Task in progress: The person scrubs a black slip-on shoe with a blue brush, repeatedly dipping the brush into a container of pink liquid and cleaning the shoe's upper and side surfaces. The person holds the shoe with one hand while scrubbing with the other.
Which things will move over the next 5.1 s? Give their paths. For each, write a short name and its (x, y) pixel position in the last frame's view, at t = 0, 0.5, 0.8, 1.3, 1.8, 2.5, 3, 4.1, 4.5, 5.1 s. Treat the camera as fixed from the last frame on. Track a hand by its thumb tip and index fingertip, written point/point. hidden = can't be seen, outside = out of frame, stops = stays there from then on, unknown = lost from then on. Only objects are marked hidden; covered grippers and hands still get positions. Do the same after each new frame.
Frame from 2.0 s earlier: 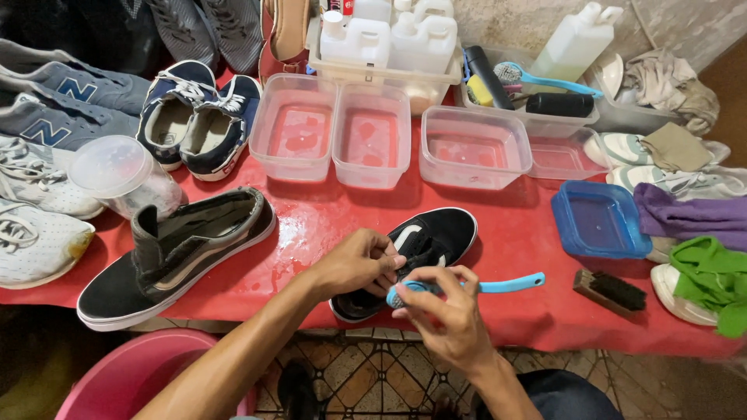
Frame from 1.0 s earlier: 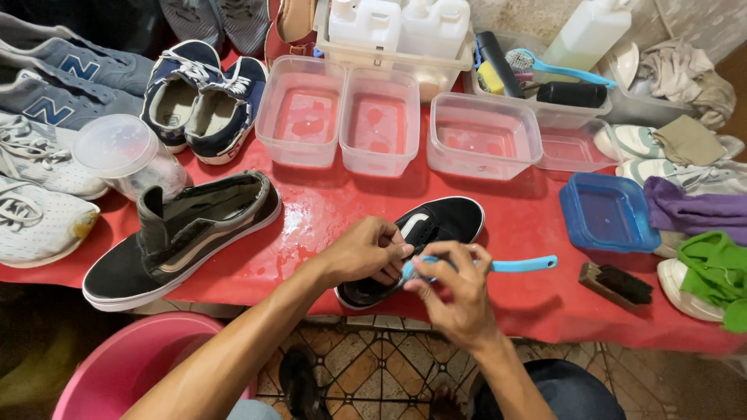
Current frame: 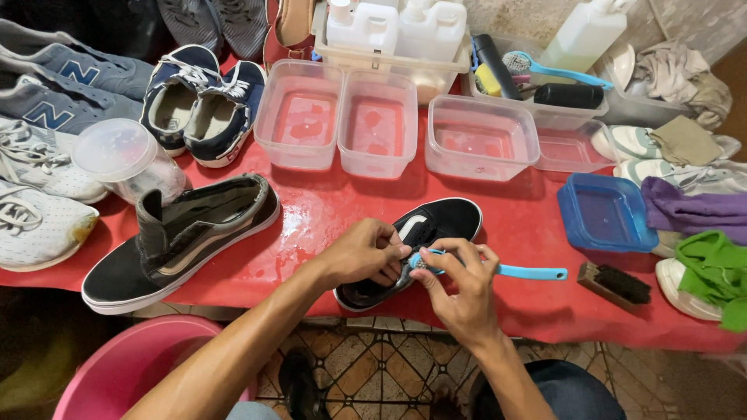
blue long-handled brush: (488, 267) (485, 265) (491, 270) (477, 267) (454, 292) (485, 271) (459, 291) (479, 277) (486, 283) (482, 284)
right hand: (412, 271)/(419, 259) (408, 279)/(415, 266) (409, 276)/(418, 264) (396, 285)/(402, 271) (374, 318)/(378, 301) (409, 278)/(413, 268) (386, 304)/(382, 298) (405, 290)/(410, 273) (410, 291)/(417, 274) (401, 295)/(406, 283)

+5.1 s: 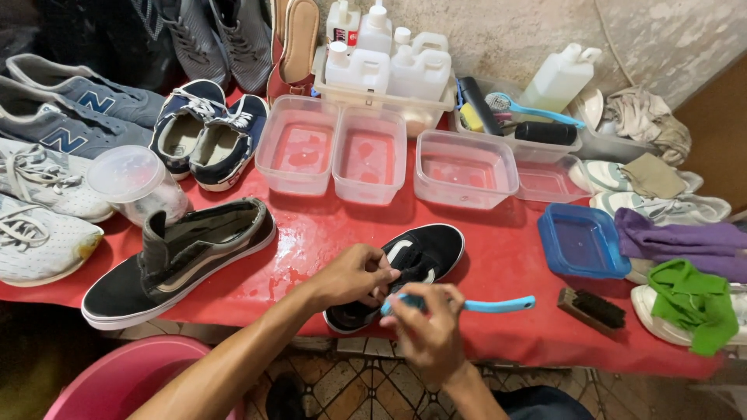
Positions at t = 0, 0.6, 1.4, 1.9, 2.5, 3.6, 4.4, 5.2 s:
blue long-handled brush: (459, 304) (454, 305) (469, 297) (434, 324) (450, 314) (442, 325) (484, 296) (544, 244)
right hand: (384, 314)/(388, 302) (373, 322)/(376, 312) (388, 309)/(394, 292) (346, 341)/(357, 330) (367, 328)/(373, 316) (379, 328)/(377, 331) (428, 282)/(438, 275) (532, 260)/(533, 243)

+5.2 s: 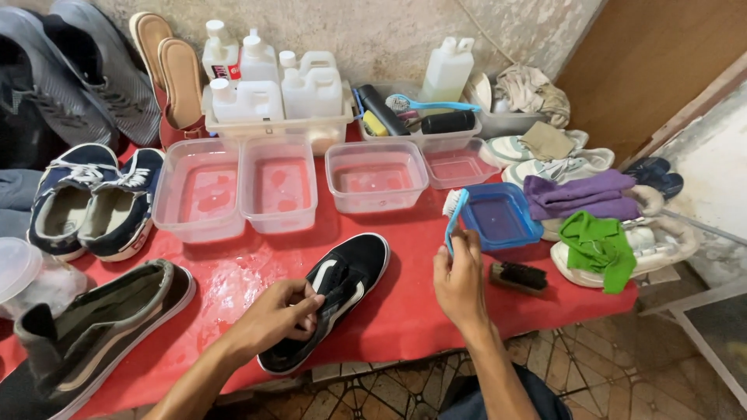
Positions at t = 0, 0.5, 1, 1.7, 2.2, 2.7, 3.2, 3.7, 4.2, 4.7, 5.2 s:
blue long-handled brush: (452, 231) (413, 182) (399, 172) (411, 196) (439, 205) (520, 236) (527, 227) (409, 268) (383, 278) (394, 311) (399, 278)
left hand: (323, 295)/(311, 313) (320, 295)/(308, 308) (316, 296)/(304, 311) (301, 330)/(314, 328) (330, 326)/(316, 314) (334, 324)/(324, 301) (336, 322)/(327, 297) (344, 337)/(333, 308) (337, 290)/(327, 314) (344, 294)/(328, 315) (318, 290)/(340, 284)
right hand: (444, 249)/(443, 232) (421, 176)/(414, 177) (414, 175)/(395, 171) (428, 203)/(412, 193) (451, 213)/(443, 202) (531, 239)/(520, 240) (531, 227)/(531, 227) (421, 263)/(417, 263) (378, 279)/(377, 280) (347, 306)/(342, 281) (356, 286)/(343, 266)

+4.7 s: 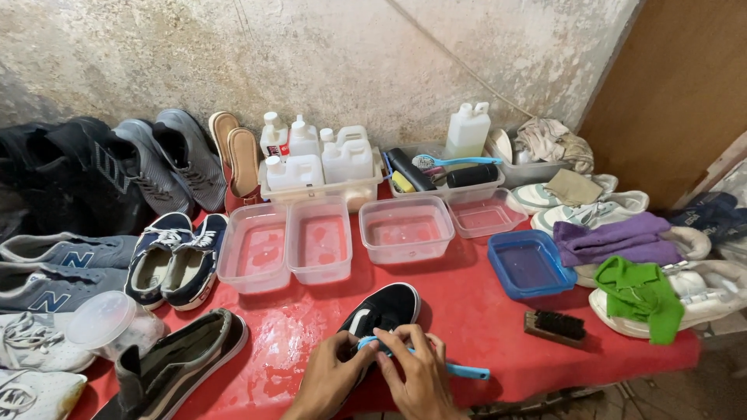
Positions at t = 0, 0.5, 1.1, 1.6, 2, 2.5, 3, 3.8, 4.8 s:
blue long-handled brush: (424, 360) (428, 327) (428, 323) (443, 306) (438, 309) (443, 306) (425, 324) (432, 315) (431, 315)
left hand: (377, 342)/(362, 363) (353, 338)/(374, 333) (363, 350)/(376, 309) (357, 345)/(375, 314) (363, 342)/(371, 304) (360, 340)/(372, 307) (356, 324)/(370, 306) (359, 339)/(374, 304) (359, 335)/(374, 301)
right hand: (380, 355)/(375, 330) (388, 335)/(375, 316) (386, 334)/(391, 331) (404, 316)/(418, 315) (397, 318)/(411, 318) (404, 321)/(423, 316) (383, 339)/(405, 332) (395, 330)/(414, 320) (392, 330)/(411, 323)

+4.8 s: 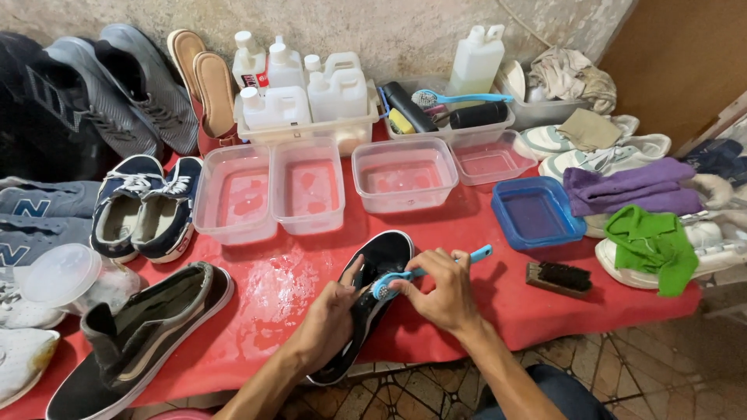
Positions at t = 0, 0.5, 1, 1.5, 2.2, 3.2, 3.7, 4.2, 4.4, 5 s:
blue long-handled brush: (432, 268) (413, 287) (419, 281) (424, 275) (433, 269) (418, 284) (427, 276) (424, 280) (435, 269) (432, 274)
right hand: (390, 285)/(410, 276) (370, 313)/(392, 297) (373, 301)/(395, 290) (380, 294)/(403, 283) (389, 283)/(412, 278) (371, 302)/(395, 293) (382, 293)/(405, 284) (378, 293)/(401, 288) (391, 281)/(414, 277) (386, 294)/(408, 284)

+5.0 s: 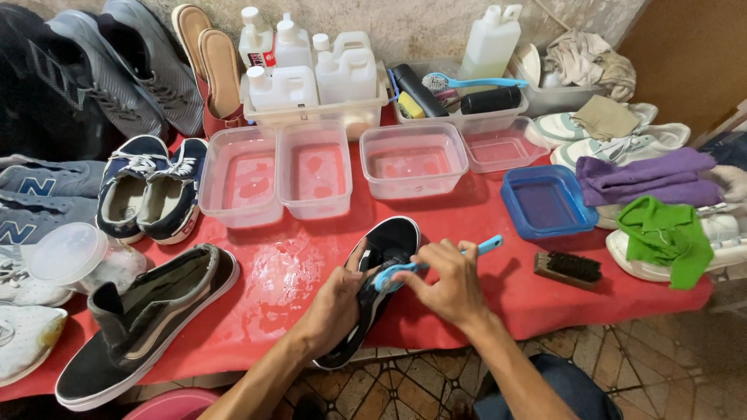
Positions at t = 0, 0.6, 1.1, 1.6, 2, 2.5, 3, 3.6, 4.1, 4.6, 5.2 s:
blue long-handled brush: (439, 260) (446, 254) (435, 263) (455, 253) (460, 264) (432, 273) (432, 262) (414, 283) (426, 261) stops
right hand: (392, 279)/(415, 269) (401, 273)/(423, 259) (386, 283)/(410, 272) (403, 256)/(430, 259) (407, 253)/(436, 270) (381, 276)/(410, 284) (385, 268)/(415, 272) (360, 319)/(381, 293) (378, 295)/(393, 275) (375, 288)/(391, 272) (366, 301)/(389, 279)

